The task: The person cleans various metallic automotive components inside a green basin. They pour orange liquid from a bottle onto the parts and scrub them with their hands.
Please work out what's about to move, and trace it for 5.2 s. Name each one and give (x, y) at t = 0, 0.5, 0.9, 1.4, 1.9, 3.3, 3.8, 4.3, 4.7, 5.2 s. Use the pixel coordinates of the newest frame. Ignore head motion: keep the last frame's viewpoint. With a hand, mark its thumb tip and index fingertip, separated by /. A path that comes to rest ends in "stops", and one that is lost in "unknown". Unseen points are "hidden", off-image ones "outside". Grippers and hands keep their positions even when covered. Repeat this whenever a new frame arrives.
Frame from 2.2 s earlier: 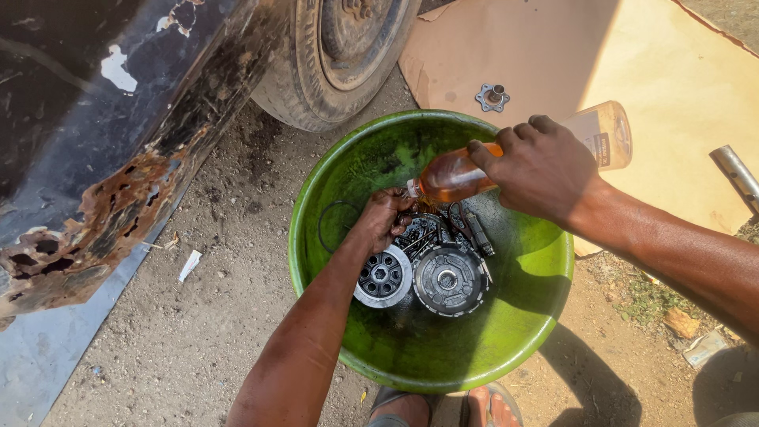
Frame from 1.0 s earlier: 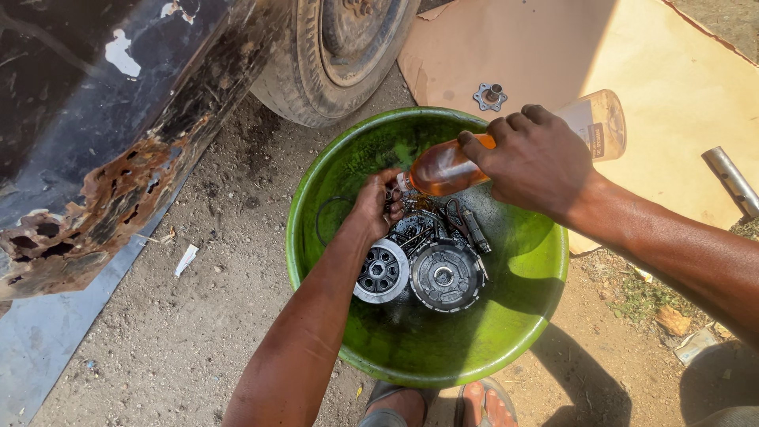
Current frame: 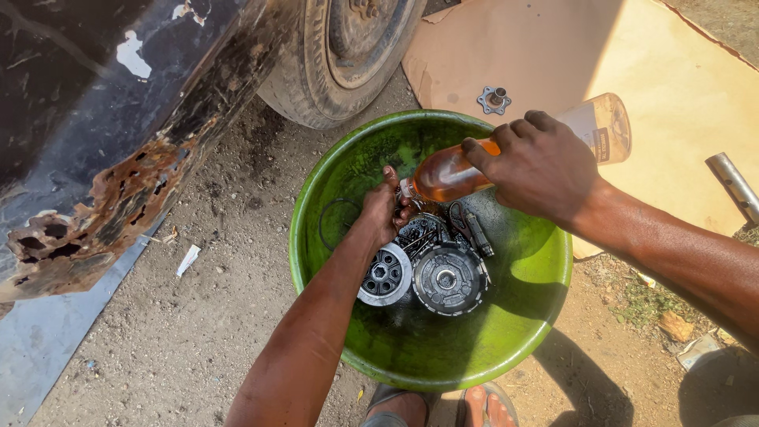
left hand: (391, 169)/(404, 187) (396, 171)/(401, 188) (399, 186)/(413, 182) (408, 189)/(414, 185) (398, 179)/(409, 182) (406, 191)/(415, 181) (407, 192)/(417, 182) (403, 193)/(409, 191) (397, 184)/(407, 181) (403, 190)/(418, 183)

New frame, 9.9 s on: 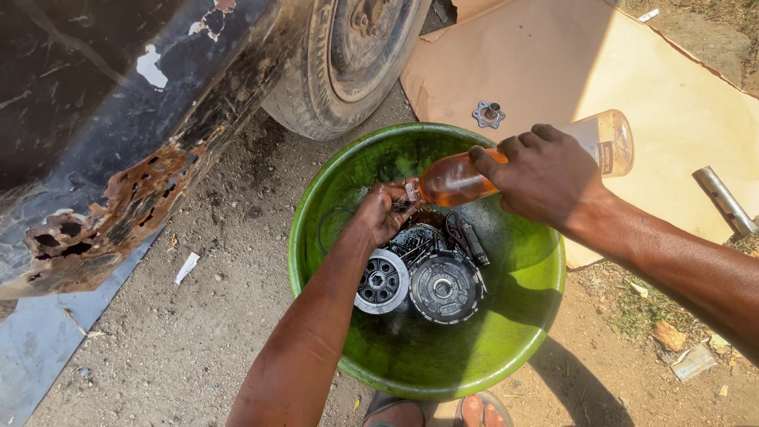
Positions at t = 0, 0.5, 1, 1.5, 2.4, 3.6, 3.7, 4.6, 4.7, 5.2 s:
clear plastic bottle of orange liquid: (522, 164) (521, 164) (525, 163) (523, 161) (514, 176) (526, 175) (528, 174) (536, 175) stops
bunch of small coil springs: (401, 205) (402, 205) (404, 208) (401, 209) (402, 208) (410, 219) (408, 219) (416, 214) stops
left hand: (406, 189)/(413, 184) (411, 200)/(419, 184) (402, 183)/(419, 188) (401, 188)/(416, 189) (409, 190)/(414, 188) (412, 201)/(427, 207) (413, 200)/(422, 203) (424, 200)/(435, 194) (422, 207)/(427, 198) (424, 198)/(428, 201)
right hand: (506, 181)/(479, 152) (504, 178)/(476, 152) (505, 185)/(477, 151) (504, 176)/(476, 148) (503, 189)/(473, 160) (507, 188)/(479, 159) (509, 189)/(481, 159) (518, 199)/(491, 162) stops

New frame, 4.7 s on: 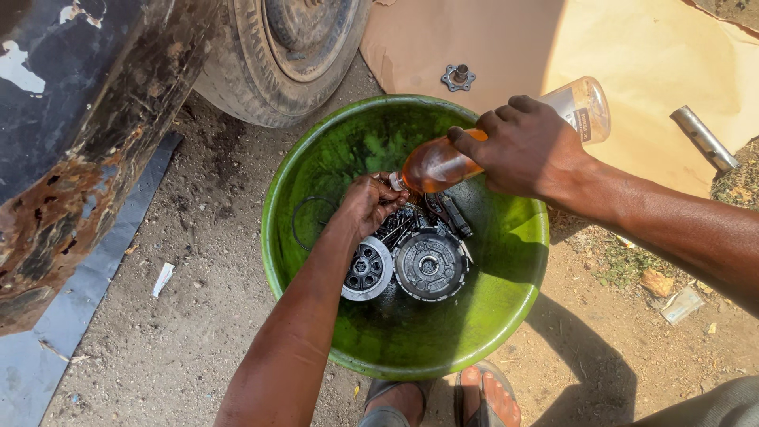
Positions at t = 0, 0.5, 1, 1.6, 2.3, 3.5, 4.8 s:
clear plastic bottle of orange liquid: (503, 141) (498, 142) (496, 145) (494, 139) (490, 138) (350, 62) (359, 67)
bunch of small coil springs: (387, 199) (388, 198) (386, 188) (380, 192) (378, 186) (360, 186) hidden
left hand: (395, 188)/(400, 177) (395, 178)/(400, 181) (389, 164)/(401, 170) (385, 163)/(397, 164) (376, 149)/(386, 166) (354, 171)/(363, 165) (370, 188)/(383, 162)
right hand: (484, 167)/(457, 132) (487, 165)/(453, 131) (492, 169)/(456, 128) (484, 160)/(447, 125) (488, 161)/(455, 113) (363, 102)/(371, 58) (449, 203)/(423, 178)

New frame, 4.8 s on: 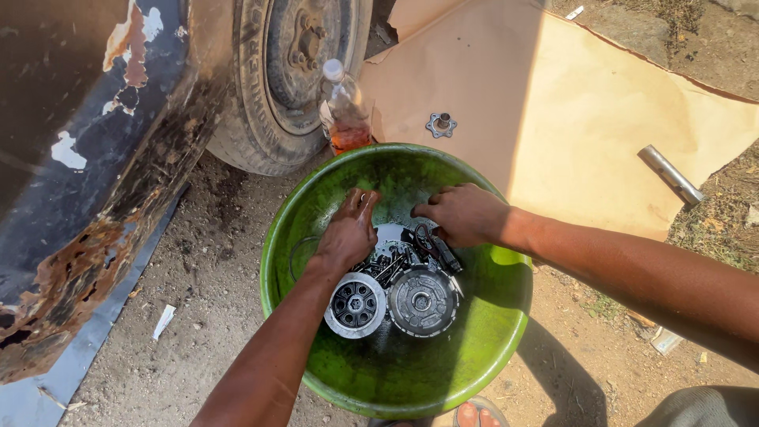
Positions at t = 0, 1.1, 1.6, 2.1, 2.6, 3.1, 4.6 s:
silver clutch hub with holes: (355, 305) (355, 305) (355, 305) (355, 305) (355, 305) (355, 305) (357, 289)
dark round clutch plate assembly: (422, 301) (422, 301) (422, 301) (422, 301) (422, 301) (422, 301) (425, 248)
left hand: (367, 225)/(378, 200) (461, 154)/(482, 138) (461, 141)/(469, 123) (417, 139)/(417, 128) (392, 153)/(391, 144) (383, 171)/(377, 161) (352, 273)/(365, 264)
right hand: (442, 237)/(417, 214) (511, 167)/(504, 156) (507, 169)/(500, 159) (482, 189)/(477, 170) (472, 172)/(469, 162) (499, 155)/(491, 138) (429, 214)/(423, 208)

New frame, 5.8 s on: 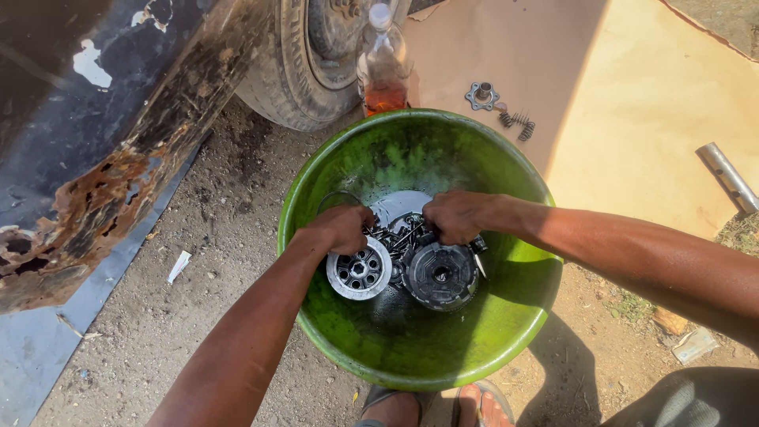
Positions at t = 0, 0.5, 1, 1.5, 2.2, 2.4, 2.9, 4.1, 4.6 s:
silver clutch hub with holes: (358, 267) (363, 259) (361, 253) (363, 257) (367, 227) (367, 212) (349, 211) (390, 208) (389, 198)
dark round clutch plate assembly: (441, 274) (452, 284) (407, 154) (414, 177) (439, 274) stops
left hand: (357, 245)/(372, 222) (357, 238)/(375, 219) (354, 239)/(381, 225) (351, 237)/(380, 228) (356, 211)/(371, 199) (368, 197)/(380, 186) (320, 172)/(366, 185) (377, 170)/(402, 177) (370, 164)/(394, 173)
right hand: (446, 238)/(446, 234) (446, 253)/(438, 242) (430, 145)/(429, 130) (434, 159)/(431, 151) (449, 232)/(443, 227) (426, 186)/(439, 183) (386, 177)/(392, 188) (396, 235)/(378, 191) (394, 223)/(377, 186)

